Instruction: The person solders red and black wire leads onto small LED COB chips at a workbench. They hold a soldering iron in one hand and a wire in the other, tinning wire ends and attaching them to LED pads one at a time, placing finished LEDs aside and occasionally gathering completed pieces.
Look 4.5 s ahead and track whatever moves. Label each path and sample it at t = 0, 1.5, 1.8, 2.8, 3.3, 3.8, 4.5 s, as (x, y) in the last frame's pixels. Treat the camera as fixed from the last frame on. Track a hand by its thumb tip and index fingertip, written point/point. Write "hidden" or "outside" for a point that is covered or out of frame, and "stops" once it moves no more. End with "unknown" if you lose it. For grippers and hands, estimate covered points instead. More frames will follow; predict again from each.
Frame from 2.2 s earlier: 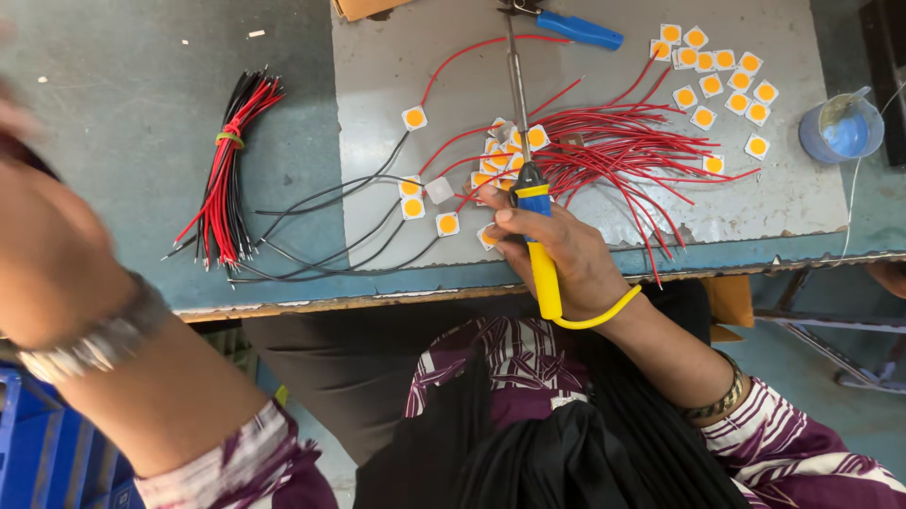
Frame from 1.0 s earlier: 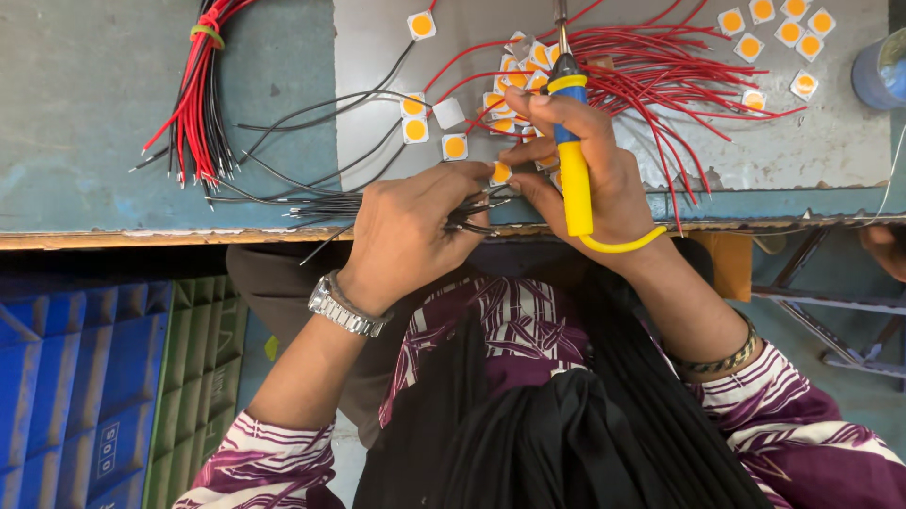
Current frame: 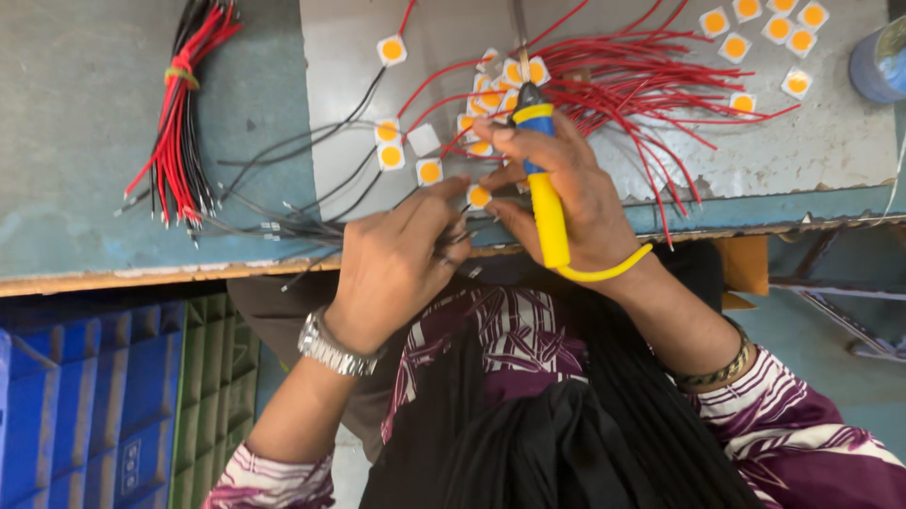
yellow and blue soldering iron: (534, 113) (640, 227) (626, 235) (610, 235) (626, 106) (548, 159) (560, 113)
bunch of black wires: (365, 235) (367, 233) (371, 234) (362, 241) (360, 224) (383, 218) (375, 240)
white LED chip with yellow centre: (478, 197) (492, 198) (494, 199) (484, 202) (447, 183) stops
white LED chip with yellow centre: (430, 171) (430, 171) (430, 171) (430, 171) (426, 165) (412, 154) (412, 154)
left hand: (463, 235)/(457, 208) (466, 228)/(452, 233) (467, 229)/(457, 232) (462, 236)/(451, 233) (425, 195)/(406, 185) (400, 183)/(406, 164) (445, 226)/(440, 208)
right hand: (492, 209)/(503, 143) (670, 221)/(667, 206) (644, 229)/(647, 208) (637, 221)/(637, 209) (579, 191)/(601, 140) (506, 235)/(514, 191) (505, 201)/(523, 152)

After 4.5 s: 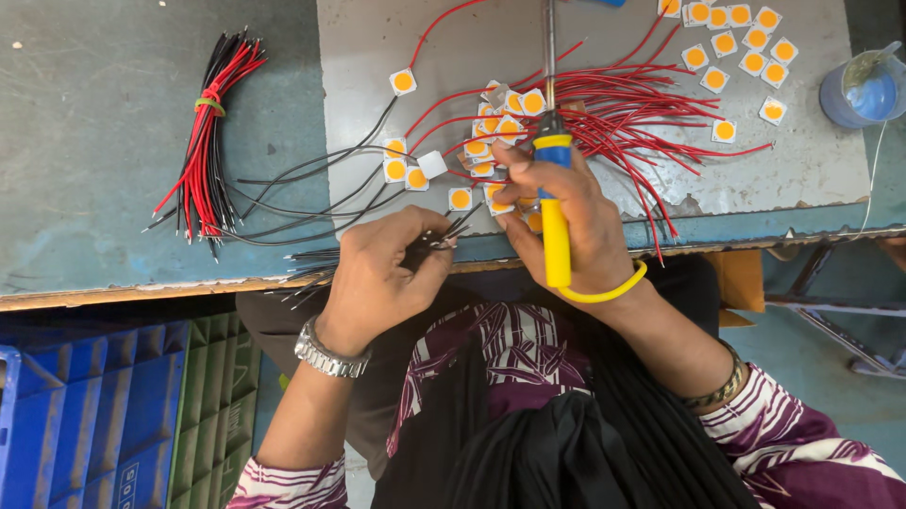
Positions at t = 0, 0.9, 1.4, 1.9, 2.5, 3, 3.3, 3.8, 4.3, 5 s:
yellow and blue soldering iron: (552, 141) (524, 166) (634, 155) (632, 247) (571, 249) (574, 246) (557, 247) (539, 254) (568, 237) (525, 141)
bunch of black wires: (379, 257) (356, 258) (352, 254) (350, 251) (348, 250) (345, 249) (345, 249) (345, 250) (342, 246) (321, 240)
white LED chip with yellow centre: (498, 199) (473, 224) (474, 224) (473, 223) (470, 221) (467, 222) (467, 221) (466, 222) (464, 223) (442, 192)
left hand: (445, 244)/(441, 227) (449, 255)/(438, 252) (450, 259)/(437, 253) (450, 263)/(437, 251) (449, 267)/(442, 248) (445, 264)/(444, 239) (444, 266)/(440, 247) (444, 268)/(437, 249) (444, 266)/(447, 231) (377, 182)/(367, 178)
right hand: (502, 221)/(519, 176) (487, 236)/(492, 189) (648, 225)/(664, 161) (664, 240)/(665, 221) (580, 245)/(583, 222) (582, 245)/(580, 216) (569, 245)/(571, 218) (553, 259)/(549, 236) (589, 231)/(590, 206) (521, 202)/(505, 169)

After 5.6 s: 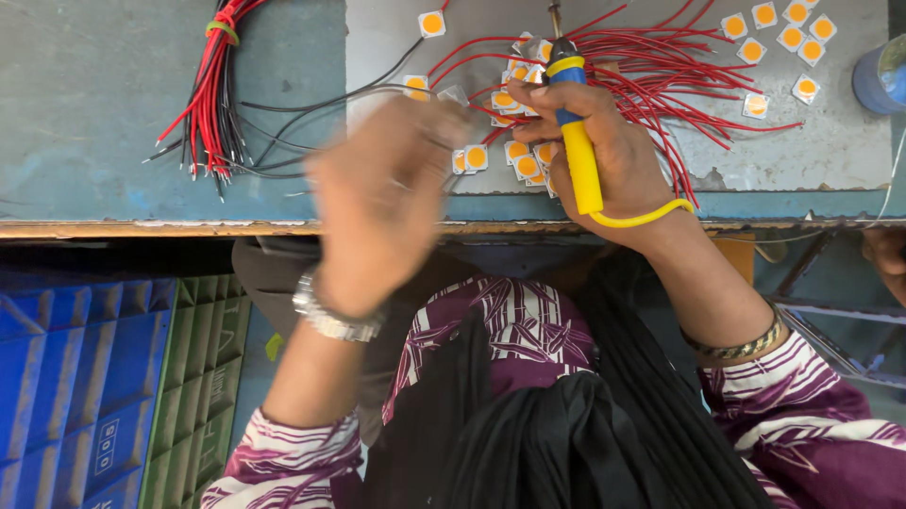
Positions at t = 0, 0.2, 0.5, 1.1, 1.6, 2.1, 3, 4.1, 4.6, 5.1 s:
yellow and blue soldering iron: (565, 65) (570, 63) (575, 63) (574, 80) (565, 85) (566, 92) (700, 190) (655, 183) (626, 191) (617, 179)
bunch of black wires: (382, 195) (409, 199) (384, 205) (386, 204) stops
left hand: (441, 131)/(440, 114) (486, 175)/(493, 147) (464, 181)/(461, 153) (483, 200)/(481, 182) (482, 203)/(482, 185) (487, 211)/(501, 167) (497, 215)/(484, 189) (495, 206)/(498, 164) stops
right hand: (563, 148)/(545, 99) (564, 146)/(554, 95) (562, 151)/(554, 97) (526, 185)/(544, 117) (545, 173)/(539, 118) (531, 187)/(538, 124) (748, 184)/(739, 180) (674, 177)/(676, 166) (644, 184)/(643, 167) (644, 174)/(638, 156)

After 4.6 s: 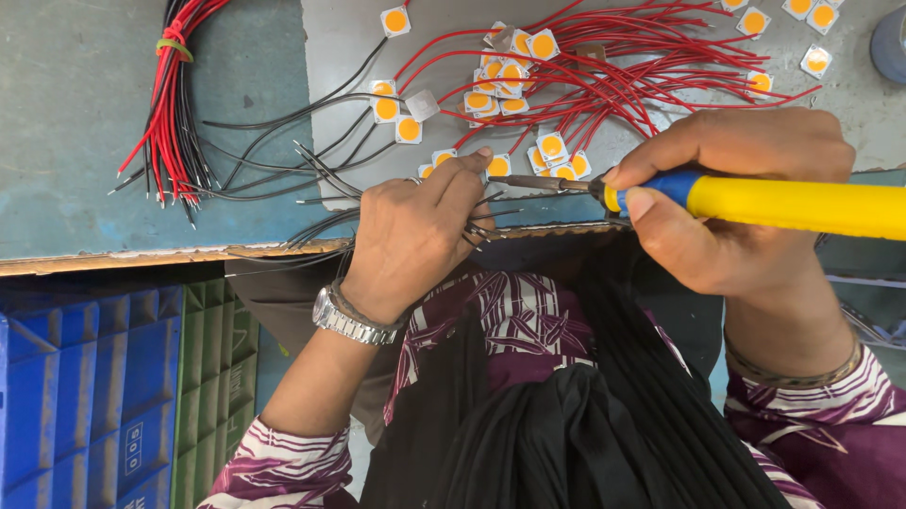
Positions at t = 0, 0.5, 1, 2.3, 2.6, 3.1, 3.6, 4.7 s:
yellow and blue soldering iron: (613, 194) (602, 182) (612, 178) (648, 88) (659, 55) (659, 55) (646, 67) (583, 107)
bunch of black wires: (371, 215) (373, 214) (374, 211) (373, 214) (367, 208) (328, 139) (426, 229) (394, 231)
left hand: (483, 208)/(482, 160) (480, 201)/(485, 159) (479, 204)/(482, 163) (473, 189)/(470, 169) (455, 180)/(447, 149) (398, 100)/(400, 112) (504, 194)/(504, 173) (492, 215)/(478, 216)
right hand: (631, 188)/(631, 167) (630, 177)/(624, 156) (635, 169)/(636, 151) (624, 158)/(626, 131) (616, 132)/(630, 102) (617, 128)/(627, 97) (585, 168)/(614, 103) (548, 196)/(553, 140)

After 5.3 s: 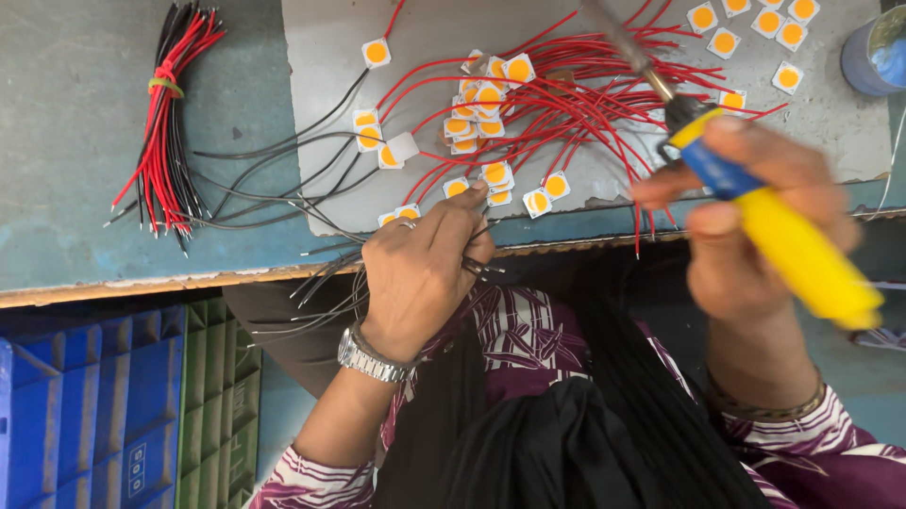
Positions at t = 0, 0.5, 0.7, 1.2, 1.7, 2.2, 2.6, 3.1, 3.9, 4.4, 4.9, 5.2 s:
yellow and blue soldering iron: (694, 130) (673, 212) (648, 209) (627, 218) (641, 209) (610, 226) (623, 223) (635, 211) (554, 114) (532, 121) (554, 79) (537, 62)
bunch of black wires: (379, 260) (382, 254) (380, 255) (380, 254) (382, 253) (381, 250) (380, 251) (380, 255) (379, 263) (345, 246) (386, 258) (350, 221)
white LED chip with yellow centre: (456, 188) (456, 188) (456, 188) (456, 188) (456, 188) (456, 188) (456, 188) (456, 188) (456, 188) (456, 188) (458, 203) (415, 146)
left hand: (475, 223)/(472, 216) (482, 223)/(475, 220) (483, 224)/(474, 223) (484, 224)/(472, 224) (482, 225)/(473, 222) (484, 227)/(476, 218) (478, 221)/(477, 212) (477, 223)/(472, 223) (458, 270)/(474, 248) (433, 201)/(441, 199) (443, 221)/(456, 193) (393, 178)/(403, 145)
right hand: (710, 208)/(734, 147) (715, 209)/(715, 196) (672, 204)/(679, 194) (645, 213)/(653, 191) (670, 208)/(671, 190) (631, 222)/(631, 200) (635, 218)/(638, 196) (662, 219)/(668, 188) (527, 198)/(523, 145) (499, 209)/(497, 153) (509, 194)/(521, 112) (494, 182)/(497, 100)

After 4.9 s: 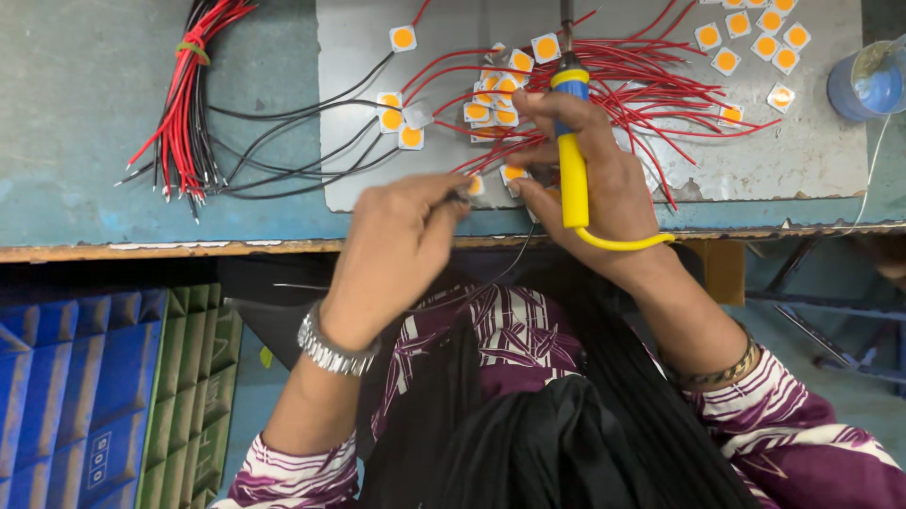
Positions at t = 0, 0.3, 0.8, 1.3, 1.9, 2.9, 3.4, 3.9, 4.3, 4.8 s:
yellow and blue soldering iron: (571, 78) (556, 59) (540, 97) (547, 106) (544, 102) (728, 178) (608, 206) (585, 220) (584, 215) (572, 223)
bunch of black wires: (396, 238) (364, 200) (359, 215) (366, 234) (367, 239) (364, 227) stops
white LED chip with yellow centre: (474, 185) (435, 129) (410, 114) hidden hidden hidden hidden hidden hidden hidden
white LED chip with yellow centre: (514, 174) (507, 163) (484, 170) (485, 180) stops
left hand: (455, 205)/(469, 180) (409, 161)/(421, 130) (420, 173)/(421, 154) (451, 200)/(448, 193) (457, 208)/(451, 202) (455, 206)/(455, 202) (463, 215)/(465, 195) (463, 218)/(474, 180) stops
right hand: (518, 186)/(538, 106) (505, 173)/(517, 92) (502, 188)/(506, 121) (491, 194)/(515, 130) (491, 196)/(512, 126) (782, 193)/(770, 162) (636, 208)/(632, 178) (608, 228)/(605, 208) (602, 224)/(598, 201) (589, 233)/(583, 210)

